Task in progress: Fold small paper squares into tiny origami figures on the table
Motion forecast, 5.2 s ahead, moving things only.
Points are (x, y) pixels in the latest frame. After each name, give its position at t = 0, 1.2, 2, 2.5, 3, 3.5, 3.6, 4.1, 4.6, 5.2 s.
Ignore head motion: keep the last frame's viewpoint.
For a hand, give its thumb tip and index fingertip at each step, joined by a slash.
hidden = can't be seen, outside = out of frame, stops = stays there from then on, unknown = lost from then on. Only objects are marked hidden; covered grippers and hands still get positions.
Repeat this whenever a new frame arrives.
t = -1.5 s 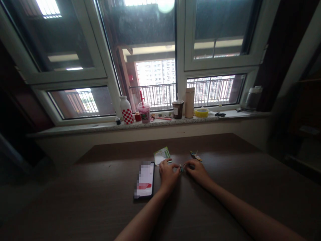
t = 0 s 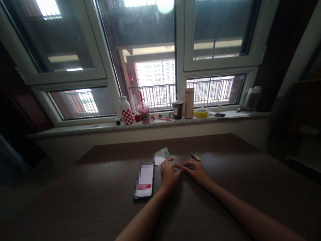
right hand: (183, 167)/(183, 168) (184, 168)/(183, 168) (184, 166)/(183, 166) stops

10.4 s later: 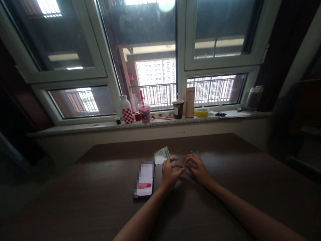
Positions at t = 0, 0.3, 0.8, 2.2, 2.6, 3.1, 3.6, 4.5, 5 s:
left hand: (184, 168)/(183, 168) (181, 166)/(182, 167) (183, 167)/(183, 166) (180, 164)/(180, 165) (180, 166)/(181, 167) (181, 167)/(182, 166) (180, 166)/(181, 166) stops

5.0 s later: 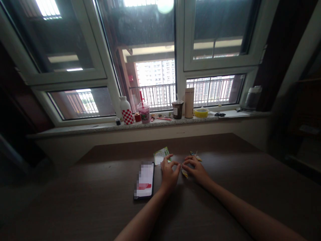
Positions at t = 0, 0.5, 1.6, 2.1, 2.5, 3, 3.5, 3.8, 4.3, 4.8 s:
tiny folded paper crane: (184, 172) (184, 173) (183, 173) (183, 173) (181, 175) (182, 174) (183, 173) (180, 166) (182, 164) (183, 166)

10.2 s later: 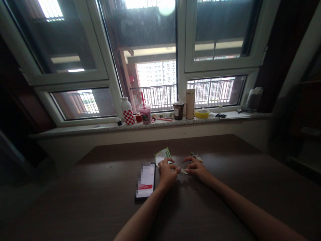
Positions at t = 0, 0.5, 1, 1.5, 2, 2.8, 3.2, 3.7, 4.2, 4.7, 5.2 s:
tiny folded paper crane: (184, 171) (183, 170) (184, 169) (184, 167) (189, 161) (192, 157) stops
left hand: (179, 168)/(179, 171) (179, 168)/(178, 171) (178, 168)/(178, 171) (177, 166)/(178, 166) (177, 169)/(177, 165) (180, 170)/(175, 163) (179, 170)/(174, 164) (176, 168)/(172, 163) (174, 166)/(171, 162) stops
right hand: (184, 169)/(187, 173) (184, 168)/(186, 172) (184, 171)/(183, 166) (186, 168)/(185, 166) (191, 162)/(191, 162) (194, 160)/(195, 160) (193, 161)/(195, 160) (191, 162)/(189, 160) (186, 170)/(182, 171) stops

